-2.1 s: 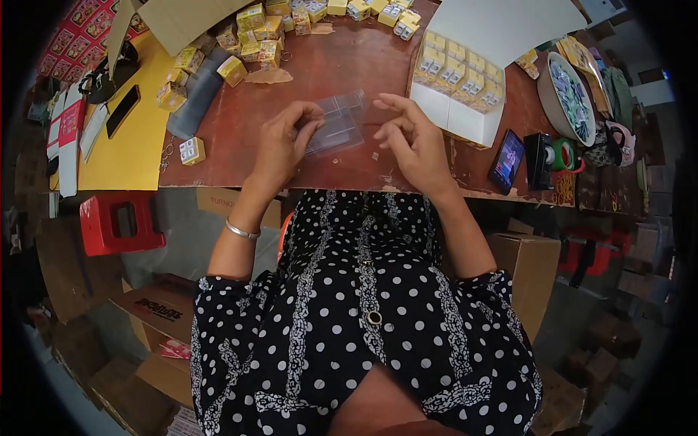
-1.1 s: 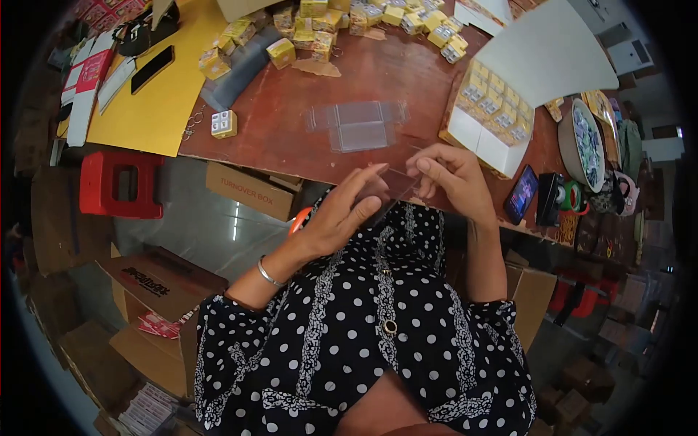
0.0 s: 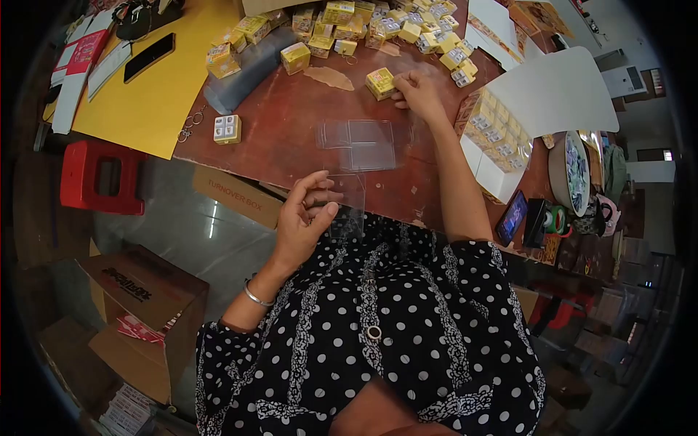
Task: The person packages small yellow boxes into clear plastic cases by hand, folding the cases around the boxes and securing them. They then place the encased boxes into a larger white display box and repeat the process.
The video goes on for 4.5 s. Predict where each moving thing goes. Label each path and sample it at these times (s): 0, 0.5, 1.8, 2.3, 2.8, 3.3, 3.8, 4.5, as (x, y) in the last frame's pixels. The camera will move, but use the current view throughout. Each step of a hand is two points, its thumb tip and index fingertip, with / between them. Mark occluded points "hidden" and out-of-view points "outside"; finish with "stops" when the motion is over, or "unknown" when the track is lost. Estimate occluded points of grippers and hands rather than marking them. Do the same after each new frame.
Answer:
clear plastic folding case: (345, 204) (342, 203) (377, 245) (378, 264) (380, 265) (383, 266) (380, 254) (379, 254)
small yellow printed box: (381, 83) (377, 79) (378, 235) (378, 254) (381, 258) (384, 261) (379, 246) (379, 246)
left hand: (335, 205)/(325, 173) (334, 202)/(318, 165) (367, 238)/(370, 219) (371, 258)/(371, 242) (376, 248)/(377, 241) (378, 262)/(382, 252) (372, 252)/(374, 233) (374, 250)/(369, 232)
right hand: (393, 77)/(393, 80) (376, 89)/(387, 64) (387, 239)/(389, 220) (388, 253)/(392, 244) (390, 247)/(391, 244) (394, 256)/(395, 251) (390, 254)/(392, 233) (392, 244)/(386, 230)

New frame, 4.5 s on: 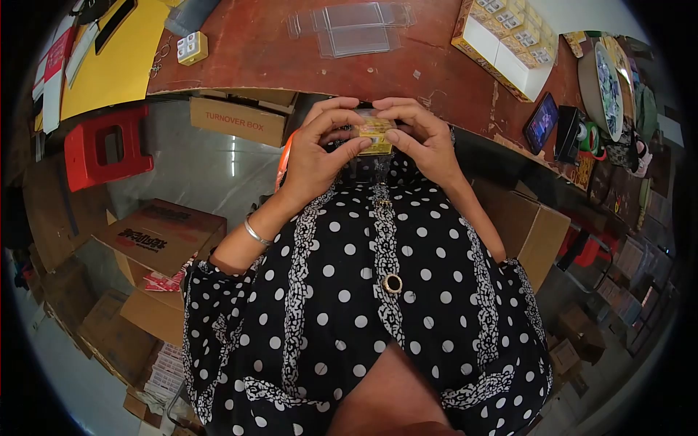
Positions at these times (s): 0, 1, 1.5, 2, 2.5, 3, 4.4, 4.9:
clear plastic folding case: (373, 147) (370, 118) (348, 118) (346, 114) (334, 100) (334, 48) (341, 42) (352, 45)
small yellow printed box: (373, 137) (351, 116) (341, 121) (340, 117) (330, 105) (330, 63) (347, 60) (354, 61)
left hand: (366, 143)/(358, 121) (359, 142)/(359, 78) (346, 132)/(342, 99) (346, 124)/(342, 93) (332, 114)/(329, 78) (267, 76)/outside (341, 45)/outside (356, 67)/outside
right hand: (390, 134)/(379, 117) (389, 133)/(379, 98) outside outside outside (418, 16)/outside outside (377, 14)/outside

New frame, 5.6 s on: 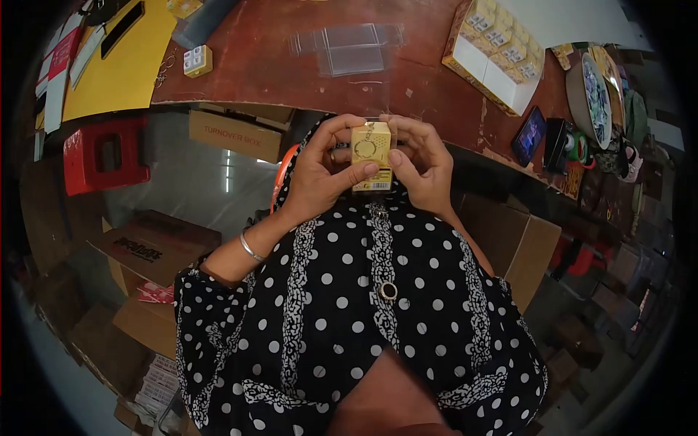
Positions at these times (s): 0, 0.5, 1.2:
clear plastic folding case: (371, 159) (369, 185) (371, 194)
small yellow printed box: (372, 179) (369, 202) (369, 210)
yellow keychain cube: (371, 145) (368, 174) (372, 188)
left hand: (372, 168)/(361, 119) (355, 164)/(358, 151) (368, 171)/(370, 164)
right hand: (388, 154)/(392, 118) (385, 173)/(383, 158) (383, 168)/(387, 165)

